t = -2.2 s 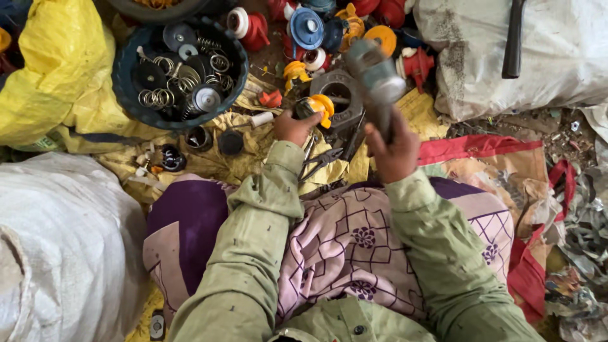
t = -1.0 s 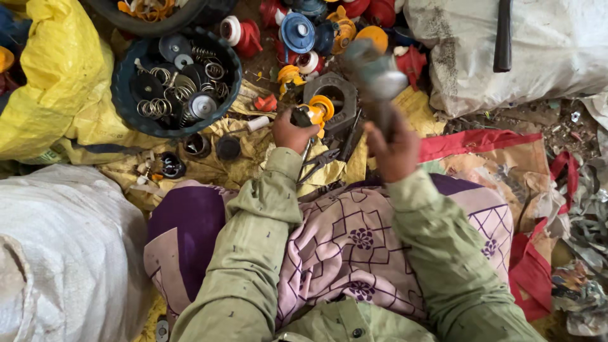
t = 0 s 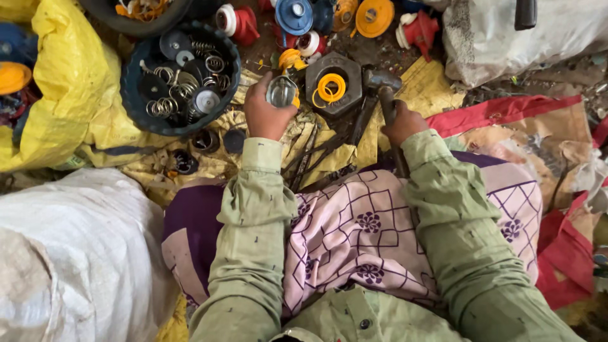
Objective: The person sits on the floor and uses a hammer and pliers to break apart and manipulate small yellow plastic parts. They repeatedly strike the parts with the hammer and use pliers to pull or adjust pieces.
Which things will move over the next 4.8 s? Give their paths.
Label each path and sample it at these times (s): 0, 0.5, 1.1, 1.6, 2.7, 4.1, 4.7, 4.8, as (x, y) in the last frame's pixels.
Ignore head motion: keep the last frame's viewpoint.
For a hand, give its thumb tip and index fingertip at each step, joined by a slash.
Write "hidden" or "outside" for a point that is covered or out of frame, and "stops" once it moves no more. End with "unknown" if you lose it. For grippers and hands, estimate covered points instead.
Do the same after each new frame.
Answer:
yellow plastic regulator body: (283, 93) (298, 94) (340, 100) (367, 107) (366, 100) (369, 100) (368, 103) (369, 94)
left hand: (292, 105)/(269, 73) (294, 84)/(288, 84) (341, 118)/(338, 77) (361, 121)/(369, 91) (327, 114)/(334, 93) outside (297, 107)/(302, 87) (296, 111)/(303, 91)
right hand: (385, 128)/(397, 105) (376, 104)/(391, 85) (374, 101)/(385, 93) (394, 87)/(400, 81) (352, 108)/(379, 77) (360, 110)/(373, 84) stops

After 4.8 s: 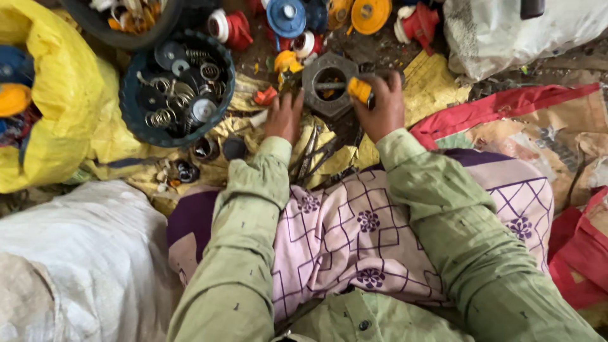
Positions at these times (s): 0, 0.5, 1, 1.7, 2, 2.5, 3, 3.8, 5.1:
yellow plastic regulator body: (361, 90) (351, 91) (347, 85) (329, 102) (321, 96) (338, 103) (333, 110) (343, 103) (343, 104)
small metal coil spring: (281, 100) (276, 100) (292, 128) hidden hidden hidden hidden hidden hidden
left hand: (293, 112)/(299, 92) (260, 87)/(263, 74) (282, 108)/(291, 108) (324, 115)/(318, 101) (322, 115)/(309, 96) (333, 126)/(319, 97) (336, 126)/(321, 103) (324, 124)/(321, 99) (348, 129)/(331, 88)
right hand: (356, 103)/(364, 80) (348, 102)/(360, 70) (349, 108)/(336, 98) (339, 115)/(341, 95) (339, 103)/(342, 89) (356, 87)/(338, 85) (350, 92)/(332, 90) (363, 92)/(344, 81) (362, 92)/(341, 79)

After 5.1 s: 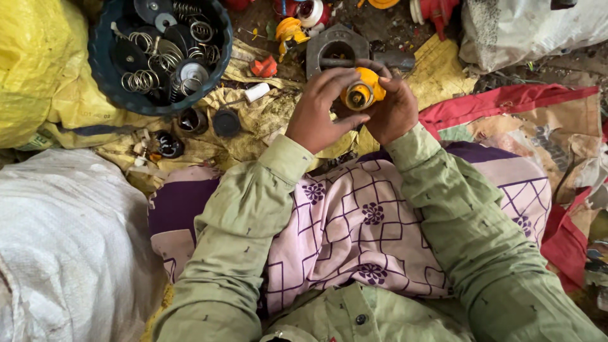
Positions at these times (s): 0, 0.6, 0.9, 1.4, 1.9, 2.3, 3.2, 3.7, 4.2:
yellow plastic regulator body: (362, 90) (359, 91) (357, 93) (355, 94) (372, 95) (338, 126) (273, 78) (264, 84) (268, 87)
black-handled screwdriver: hidden hidden hidden hidden hidden hidden hidden (363, 102) (340, 108)
left hand: (364, 119)/(354, 71) (359, 113)/(349, 78) (356, 111)/(348, 81) (351, 107)/(342, 72) (325, 73)/(336, 71) (335, 87)/(355, 102) (241, 51)/(277, 52) (231, 52)/(279, 50) (242, 57)/(282, 53)
right hand: (385, 80)/(361, 62) (382, 78)/(357, 65) (383, 73)/(354, 67) (381, 71)/(352, 71) (405, 60)/(356, 70) (368, 92)/(366, 89) (351, 114)/(364, 110) (369, 115)/(360, 106) (349, 118)/(349, 105)

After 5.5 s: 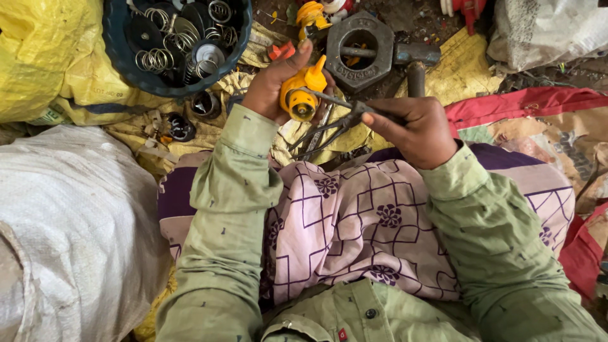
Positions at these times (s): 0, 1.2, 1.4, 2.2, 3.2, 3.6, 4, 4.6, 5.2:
yellow plastic regulator body: (303, 92) (303, 95) (303, 93) (307, 85) (304, 99) (286, 61) (342, 80) (338, 147) (335, 141)
black-handled screwdriver: (359, 108) (360, 113) (358, 108) (373, 111) (373, 122) (406, 86) (391, 106) (429, 74) (425, 78)
left hand: (303, 46)/(327, 84) (311, 61)/(320, 85) (311, 61)/(318, 77) (304, 52)/(319, 68) (305, 55)/(321, 77) (287, 31)/(282, 34) (363, 74)/(353, 56) (353, 145)/(352, 129) (346, 141)/(332, 129)
right hand: (365, 119)/(367, 105) (364, 125)/(369, 104) (361, 122)/(368, 102) (382, 122)/(380, 111) (387, 148)/(379, 135) (405, 92)/(401, 83) (379, 88)/(373, 89) (423, 53)/(407, 65) (411, 59)/(396, 70)

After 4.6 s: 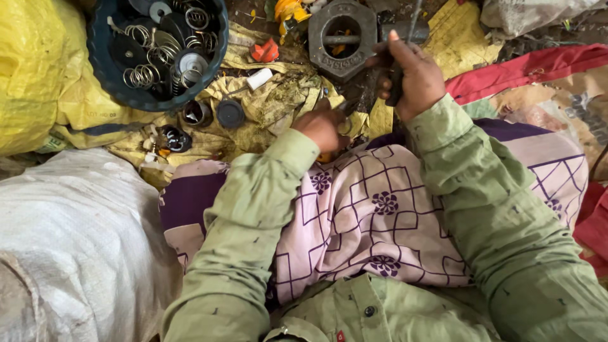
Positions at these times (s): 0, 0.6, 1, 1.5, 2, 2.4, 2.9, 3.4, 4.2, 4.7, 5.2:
yellow plastic regulator body: (330, 143) (328, 136) (271, 75) (239, 68) (262, 79) (269, 89) (305, 100) (324, 115) (331, 112) (370, 67) (367, 71)
black-handled screwdriver: (401, 59) (396, 63) (399, 64) (362, 83) (444, 49) (505, 39) (462, 67) stops
left hand: (344, 139)/(343, 122) (339, 135)/(324, 125) (266, 67)/(257, 57) (169, 44)/(238, 28) (200, 40)/(281, 52) (206, 46)/(279, 57) (266, 51)/(322, 73) (314, 67)/(330, 103) (322, 77)/(326, 97) (325, 123)/(311, 122) (332, 134)/(319, 132)
right hand: (396, 36)/(382, 50) (385, 44)/(373, 57) (390, 47)/(377, 59) (351, 98)/(357, 97) (430, 57)/(438, 52) (490, 45)/(502, 39) (363, 78)/(362, 72) (346, 92)/(345, 94) (349, 84)/(348, 88) (405, 40)/(401, 46) (397, 44)/(392, 49)

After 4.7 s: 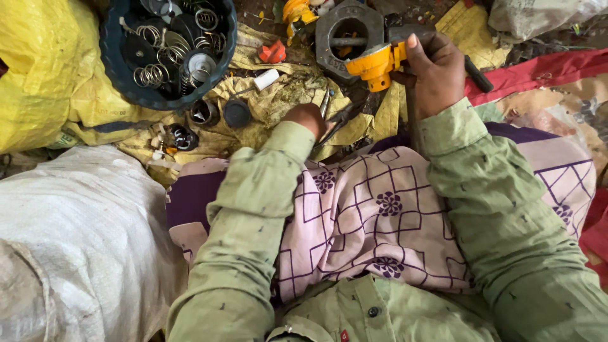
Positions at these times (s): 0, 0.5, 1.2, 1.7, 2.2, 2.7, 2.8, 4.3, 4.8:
hammer: (411, 81) (411, 81) (411, 81) (411, 81) (411, 81) (411, 81) (411, 81) (358, 90) (374, 68)
yellow plastic regulator body: (374, 66) (371, 70) (385, 75) (402, 76) (403, 82) (331, 82) (318, 85) (331, 87) (324, 84)
metal pliers: (333, 124) (347, 121) (348, 104) (349, 107) (374, 99) (279, 128) (271, 128) (281, 118) (271, 120)
left hand: (329, 122)/(315, 122) (336, 134)/(323, 132) (330, 130)/(319, 128) (331, 135)/(326, 130) (360, 123)/(338, 100) (297, 137)/(276, 129) (279, 133)/(267, 130) (276, 103)/(272, 98) (271, 106)/(266, 98)
right hand: (410, 39)/(405, 45) (401, 44)/(397, 48) (390, 48)/(402, 47) (405, 38)/(418, 40) (399, 42)/(411, 46) (407, 55)/(424, 55) (409, 60)/(431, 61) (371, 100)/(390, 66) (383, 82)/(411, 72)

